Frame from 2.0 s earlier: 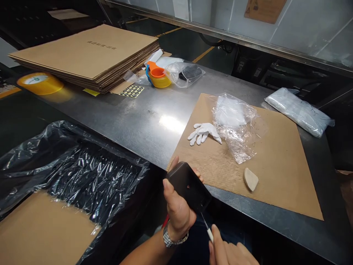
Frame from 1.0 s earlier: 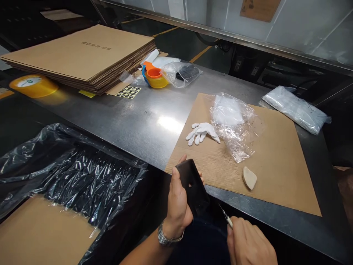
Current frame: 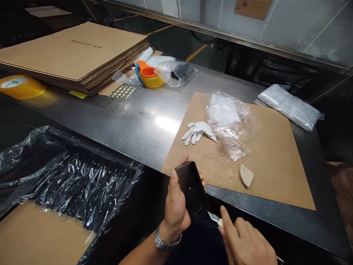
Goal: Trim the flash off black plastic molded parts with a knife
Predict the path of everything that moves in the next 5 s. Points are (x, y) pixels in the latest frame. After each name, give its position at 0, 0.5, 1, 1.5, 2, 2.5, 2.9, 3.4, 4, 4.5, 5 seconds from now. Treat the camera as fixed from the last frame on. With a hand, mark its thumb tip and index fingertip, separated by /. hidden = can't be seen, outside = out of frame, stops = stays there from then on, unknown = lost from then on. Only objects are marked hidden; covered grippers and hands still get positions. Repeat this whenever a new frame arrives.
black plastic molded part: (191, 190) (193, 190) (195, 191) (196, 188) (211, 201) (217, 219) (222, 230) (212, 207) (218, 223) (219, 218) (225, 161)
cream-handled utility knife: (222, 224) (224, 220) (223, 220) (225, 240) (275, 190) stops
left hand: (174, 168)/(187, 157) (179, 166)/(189, 156) (181, 168)/(191, 158) (181, 167)/(191, 156) (208, 173)/(223, 185) (219, 185)/(233, 193) (221, 191)/(238, 227) (208, 176)/(216, 171) (218, 188)/(227, 186) (218, 183)/(225, 183) (224, 149)/(220, 141)
right hand: (223, 226)/(223, 207) (228, 224)/(225, 221) (223, 223)/(226, 232) (225, 224)/(218, 248) (250, 196)/(247, 185) (218, 214)/(214, 206) (229, 193)/(222, 196) (221, 227)/(223, 194) (233, 192)/(225, 197) (240, 190)/(232, 195) (235, 127)/(236, 126)

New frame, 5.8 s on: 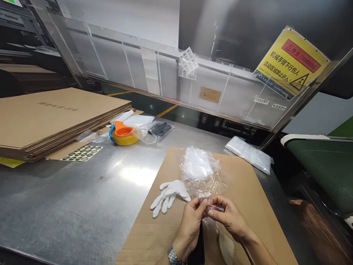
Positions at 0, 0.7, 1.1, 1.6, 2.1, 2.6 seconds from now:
small clear plastic bag: (212, 213) (212, 215) (203, 247) (203, 257) (195, 241) (167, 219)
left hand: (210, 198)/(211, 201) (197, 221)/(199, 213) (203, 243)/(206, 242) (204, 252)/(202, 250) (193, 247)/(188, 237) (157, 237)/(166, 230)
right hand: (208, 211)/(210, 208) (233, 216)/(231, 214) (206, 252)/(203, 250) (208, 262)/outside (206, 246)/(209, 256) (204, 244)/(203, 245)

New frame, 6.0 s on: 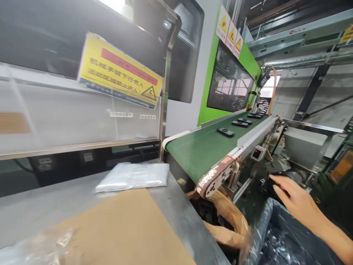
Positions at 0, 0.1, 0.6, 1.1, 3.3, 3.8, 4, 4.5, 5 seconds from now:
black plastic molded part: (225, 132) (225, 132) (176, 237) outside outside hidden hidden outside hidden
right hand: (274, 190)/(270, 181) (253, 161)/(250, 155) unknown

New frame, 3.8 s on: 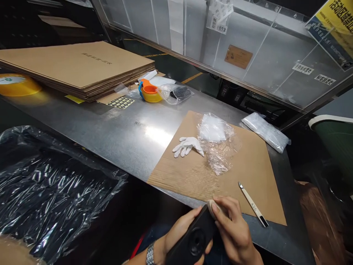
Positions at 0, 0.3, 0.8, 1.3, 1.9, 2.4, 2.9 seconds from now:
black plastic molded part: (194, 238) (196, 238) (203, 217) (189, 211) (197, 226) (198, 239) (198, 234)
beige wedge-shaped pad: (212, 208) (212, 210) (210, 220) (208, 230) (229, 184) stops
left hand: (200, 204)/(209, 252) (200, 203)/(212, 248) (202, 197)/(217, 204) (192, 188)/(202, 203) (206, 217)/(206, 206) (207, 233)/(212, 220) (211, 209)/(213, 207)

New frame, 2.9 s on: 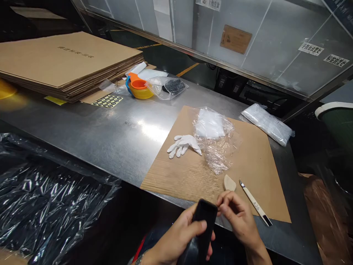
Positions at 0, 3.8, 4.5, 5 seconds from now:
black plastic molded part: (200, 232) (156, 207) (146, 215) (158, 206)
cream-handled utility knife: (255, 203) hidden hidden (189, 240)
left hand: (208, 219)/(211, 214) (134, 199)/(148, 173) (121, 216)/(131, 188) (138, 197)/(148, 176)

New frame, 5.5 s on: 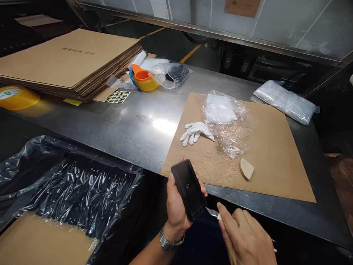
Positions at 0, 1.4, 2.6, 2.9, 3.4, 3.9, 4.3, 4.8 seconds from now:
black plastic molded part: (189, 189) (194, 190) (214, 218) (215, 216) (214, 217) (219, 221) (218, 221) (211, 205)
cream-handled utility knife: (221, 219) (222, 219) (240, 187) (227, 206) (228, 203) (241, 193) (243, 190) (232, 212)
left hand: (174, 171)/(186, 159) (181, 171)/(189, 161) (215, 191)/(233, 223) (217, 187)/(225, 202) (217, 188)/(228, 204) (215, 192)/(234, 223) (214, 191)/(234, 219) (207, 181)/(220, 196)
right hand: (224, 221)/(219, 204) (226, 221)/(224, 221) (228, 190)/(225, 172) (210, 222)/(217, 196) (213, 213)/(222, 207) (229, 189)/(232, 202) (232, 182)/(239, 197) (217, 221)/(222, 212)

